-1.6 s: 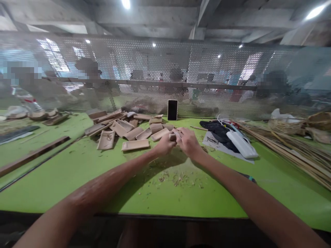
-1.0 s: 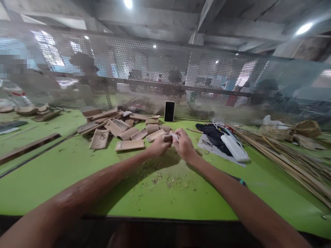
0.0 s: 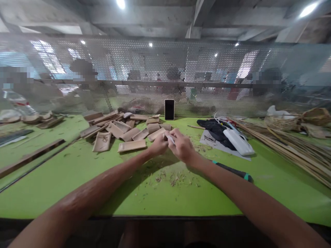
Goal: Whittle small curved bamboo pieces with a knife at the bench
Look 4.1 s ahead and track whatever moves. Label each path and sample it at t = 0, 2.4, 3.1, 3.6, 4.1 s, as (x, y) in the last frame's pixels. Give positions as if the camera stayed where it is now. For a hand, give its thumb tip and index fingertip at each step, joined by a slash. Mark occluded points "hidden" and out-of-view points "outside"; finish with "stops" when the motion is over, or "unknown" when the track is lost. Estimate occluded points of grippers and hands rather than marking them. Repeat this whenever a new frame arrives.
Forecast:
folded whitish sandpaper: (170, 138) (176, 137) (172, 138) (177, 134) (173, 136)

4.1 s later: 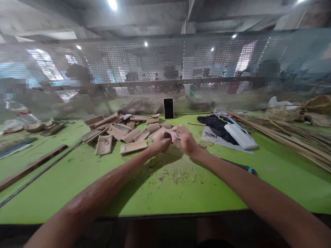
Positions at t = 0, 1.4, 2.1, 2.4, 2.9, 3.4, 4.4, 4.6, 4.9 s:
right hand: (172, 137)/(168, 138) (169, 137)/(163, 136) (171, 135)/(164, 130) (171, 135)/(166, 132) (170, 135)/(165, 135) (170, 137)/(165, 134) (173, 135)/(168, 136) (170, 136)/(165, 136) (171, 137)/(165, 135)

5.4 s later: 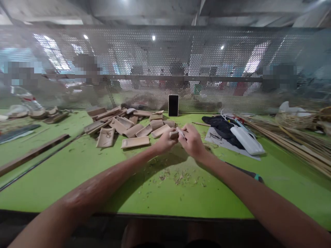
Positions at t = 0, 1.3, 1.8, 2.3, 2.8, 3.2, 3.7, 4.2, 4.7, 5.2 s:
folded whitish sandpaper: (181, 134) (176, 139) (182, 131) (174, 135) (175, 134) (178, 132) (176, 136) (179, 135) (183, 132) (185, 132)
right hand: (179, 133)/(174, 132) (177, 135)/(170, 131) (177, 133)/(171, 131) (174, 136)/(167, 131) (176, 133)/(169, 129) (175, 134)/(167, 130) (177, 133)/(171, 134) (180, 132)/(179, 137) (181, 132)/(181, 138) (181, 132)/(182, 137)

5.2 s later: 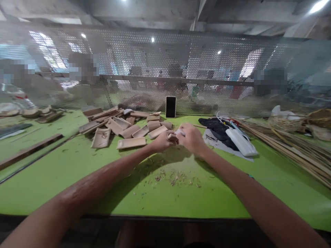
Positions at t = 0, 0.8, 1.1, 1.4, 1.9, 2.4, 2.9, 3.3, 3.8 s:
small curved bamboo piece: (172, 137) (170, 138) (168, 138) (164, 138) (167, 146) (163, 145) (162, 146) (164, 144) (164, 140)
folded whitish sandpaper: (179, 133) (178, 133) (184, 131) (183, 132) (178, 140) (174, 142) (172, 145) (175, 142) (169, 142)
left hand: (174, 145)/(175, 143) (172, 144)/(172, 139) (167, 141)/(171, 132) (169, 146)/(167, 137) (170, 156)/(174, 143) (168, 154)/(171, 144) (168, 155)/(169, 145) (169, 152)/(169, 142) (172, 145)/(170, 139)
right hand: (176, 134)/(177, 138) (178, 133)/(174, 135) (183, 131)/(179, 133) (182, 132)/(179, 134) (175, 140)/(175, 145) (171, 149)/(167, 150) (170, 150)/(166, 151) (173, 147)/(168, 147) (172, 143)/(166, 141)

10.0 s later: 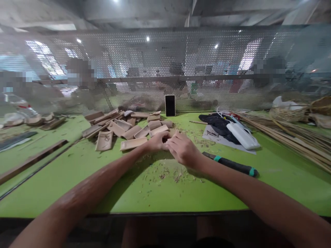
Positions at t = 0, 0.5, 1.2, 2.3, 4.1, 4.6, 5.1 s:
folded whitish sandpaper: (169, 145) (169, 147) (171, 142) (171, 143) (173, 141) (175, 137) (173, 142)
right hand: (167, 145)/(167, 147) (167, 145)/(168, 149) (169, 142)/(169, 144) (168, 141)/(171, 145) (172, 140)/(166, 137) (174, 137)/(173, 140) (171, 139)/(173, 142)

